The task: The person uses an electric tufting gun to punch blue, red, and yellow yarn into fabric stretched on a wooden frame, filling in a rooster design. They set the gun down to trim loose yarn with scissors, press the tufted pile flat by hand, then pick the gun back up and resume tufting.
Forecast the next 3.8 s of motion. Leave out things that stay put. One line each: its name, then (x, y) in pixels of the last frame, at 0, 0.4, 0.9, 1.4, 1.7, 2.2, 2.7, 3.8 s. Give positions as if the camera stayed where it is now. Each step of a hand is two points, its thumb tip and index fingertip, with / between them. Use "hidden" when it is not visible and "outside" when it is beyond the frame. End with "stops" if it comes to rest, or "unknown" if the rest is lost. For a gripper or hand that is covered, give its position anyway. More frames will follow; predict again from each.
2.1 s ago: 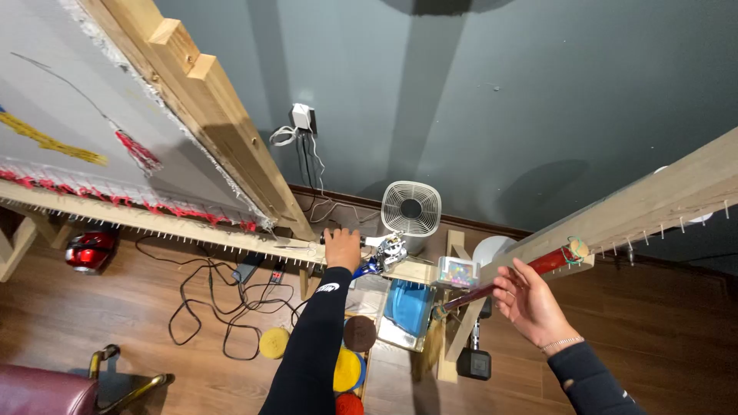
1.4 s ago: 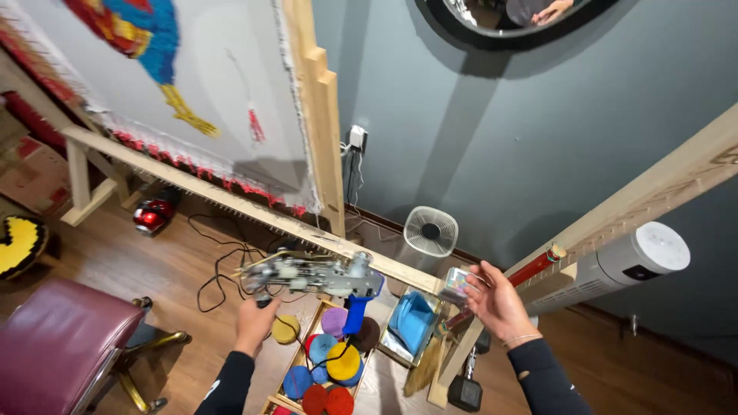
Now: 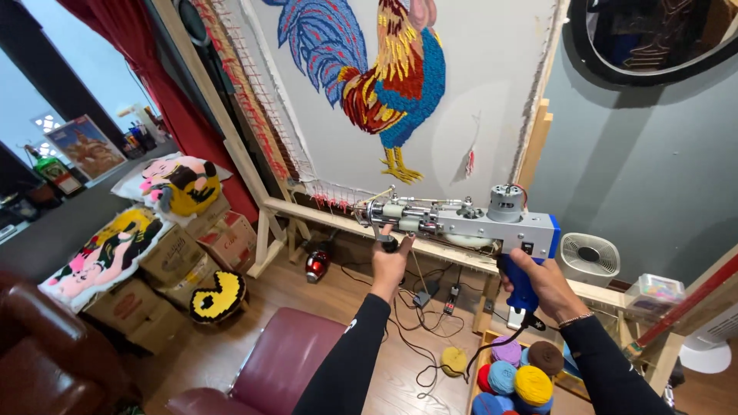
silver and blue tufting gun: (470, 226) (453, 219) (470, 225) (452, 231) (387, 198) (319, 157) (344, 147) (409, 106)
yellow yarn strand: (420, 274) (410, 275) (399, 275) (391, 296) (414, 257) (435, 259) hidden hidden
left hand: (411, 238)/(397, 226) (393, 220)/(392, 217) (393, 218)/(397, 218) (395, 224)/(388, 228) (338, 196)/(332, 197) (283, 164)/(276, 168) (311, 153)/(309, 158) (371, 115)/(370, 115)
right hand: (515, 252)/(506, 264) (486, 260)/(482, 272) (516, 291)/(482, 267) (396, 267)/(390, 261) (435, 301)/(443, 304) (536, 231)/(549, 247) unknown

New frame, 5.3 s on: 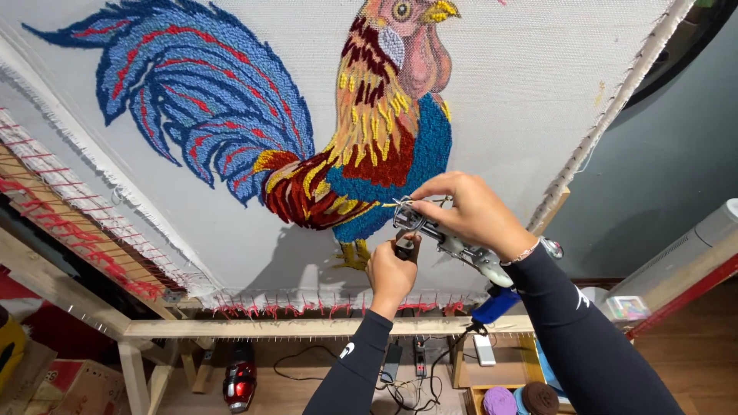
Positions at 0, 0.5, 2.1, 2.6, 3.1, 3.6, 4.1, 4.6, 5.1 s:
silver and blue tufting gun: (467, 249) (487, 263) (488, 232) (487, 231) (479, 230) (452, 229) (428, 235) (416, 232) (426, 242)
yellow yarn strand: (413, 202) (431, 212) (380, 201) (377, 200) (366, 198) (341, 193) (334, 187) (334, 177) (355, 177)
left hand: (418, 237)/(412, 238) (437, 248)/(430, 252) (413, 244)/(410, 242) (411, 242)/(408, 236) (400, 242)/(397, 239) (375, 235)/(370, 239) (359, 230)/(357, 228) (354, 222)/(353, 221) (365, 224)/(366, 226)
right hand: (416, 205)/(416, 196) (435, 214)/(438, 208) unknown

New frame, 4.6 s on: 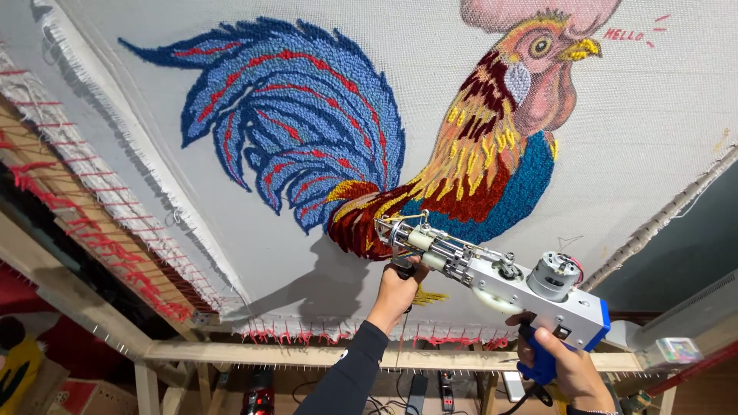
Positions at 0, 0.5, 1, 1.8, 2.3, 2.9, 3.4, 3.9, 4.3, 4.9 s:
silver and blue tufting gun: (505, 286) (519, 300) (535, 322) (529, 336) (512, 338) (492, 328) (470, 337) (455, 339) (451, 337) (449, 337)
yellow yarn strand: (406, 217) (430, 218) (450, 231) (453, 242) (446, 243) (439, 239) (435, 247) (427, 249) stops
left hand: (427, 267)/(422, 264) (444, 273)/(441, 273) (461, 290)/(460, 289) (451, 308)/(453, 293) (444, 301)/(445, 293) (430, 289)/(428, 283) (415, 293)/(400, 297) (404, 294)/(389, 298) stops
right hand: (539, 330)/(518, 324) (557, 360)/(543, 351) (562, 387)/(557, 375) (550, 403)/(557, 387) (531, 400)/(527, 387) (503, 382)/(508, 367) (472, 395)/(462, 385) (454, 394)/(438, 382) (450, 392)/(432, 379) (451, 391)/(433, 379)

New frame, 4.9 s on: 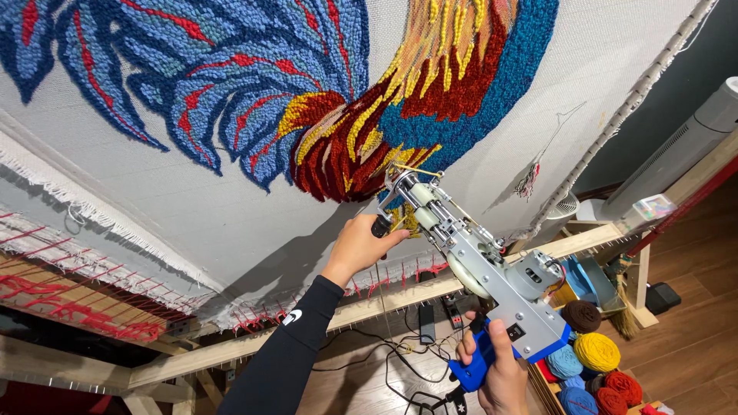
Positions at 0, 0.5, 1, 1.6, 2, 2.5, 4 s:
silver and blue tufting gun: (477, 263) (477, 264) (470, 262) (444, 251) (446, 249) (440, 244) (447, 238)
yellow yarn strand: (419, 171) (417, 171) (411, 167) (372, 260) (374, 262) (382, 252) hidden
left hand: (407, 234)/(386, 245) (406, 236)/(385, 245) (399, 230)/(380, 239) (382, 210)/(375, 214) (377, 219)/(374, 222) (376, 204)/(356, 206) (381, 198)/(362, 204)
right hand: (499, 322)/(469, 316) (500, 325)/(469, 320) (487, 316)/(460, 313) (432, 302)/(420, 292) (438, 300)/(426, 292) (430, 293)/(419, 289) (483, 292)/(428, 291)

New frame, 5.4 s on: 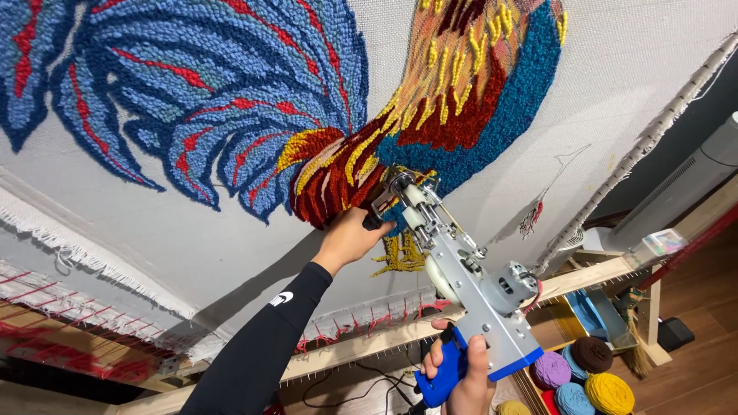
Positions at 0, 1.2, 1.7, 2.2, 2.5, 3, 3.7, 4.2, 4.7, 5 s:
silver and blue tufting gun: (457, 277) (522, 309) (497, 304) (499, 306) (505, 306) (495, 311) (485, 306) (484, 306) (480, 306) (473, 303)
yellow yarn strand: hidden (451, 196) (430, 204) (427, 205) (433, 205) (423, 209) (412, 210) (411, 211) stops
left hand: (392, 226)/(370, 233) (444, 262)/(449, 259) (423, 266)/(428, 269) (421, 267)/(420, 271) (430, 272)/(424, 270) (418, 271)/(423, 271) (408, 269)/(408, 270) (406, 270)/(406, 272) (404, 270)/(405, 275) (401, 269)/(400, 273)
right hand: (482, 339)/(440, 326) (585, 397)/(504, 355) (555, 375)/(479, 353) (556, 377)/(481, 354) (568, 384)/(492, 356) (560, 385)/(484, 357) (545, 375)/(473, 355) (543, 374)/(470, 354) (539, 374)/(467, 354) (535, 369)/(462, 354)

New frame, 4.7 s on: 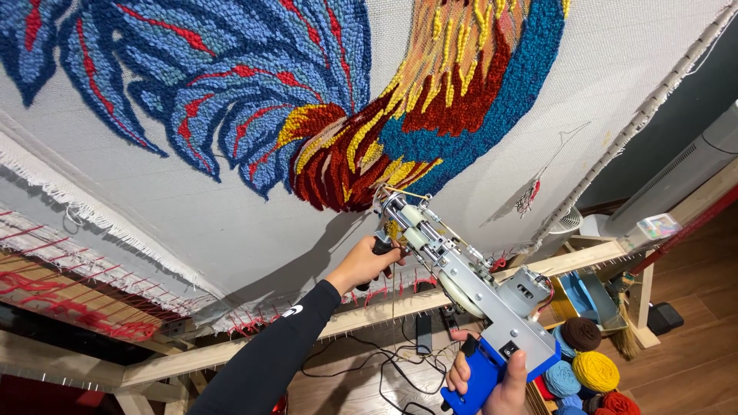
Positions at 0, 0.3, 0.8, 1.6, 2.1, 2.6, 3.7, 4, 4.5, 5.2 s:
silver and blue tufting gun: (473, 287) (466, 284) (439, 269) (440, 262) (448, 258) (485, 282) (533, 281) (551, 280) (691, 246) outside
yellow yarn strand: (406, 193) (403, 192) (382, 286) hidden hidden (409, 186) (462, 187) (463, 184) (577, 131) (698, 112)
left hand: (400, 251)/(401, 255) (397, 250)/(396, 254) (383, 234)/(383, 238) (383, 225)/(382, 226) (387, 221)/(375, 222) (409, 243)/(414, 242) (381, 218)/(389, 219) (449, 271)/(437, 235) (581, 228)/(577, 223) outside
right hand: (527, 352)/(457, 333) (522, 348)/(453, 333) (473, 327)/(424, 315) (468, 315)/(423, 314) (481, 313)/(432, 314) (547, 348)/(470, 329) (607, 370)/(524, 338) (607, 365)/(547, 337) outside/(680, 308) outside

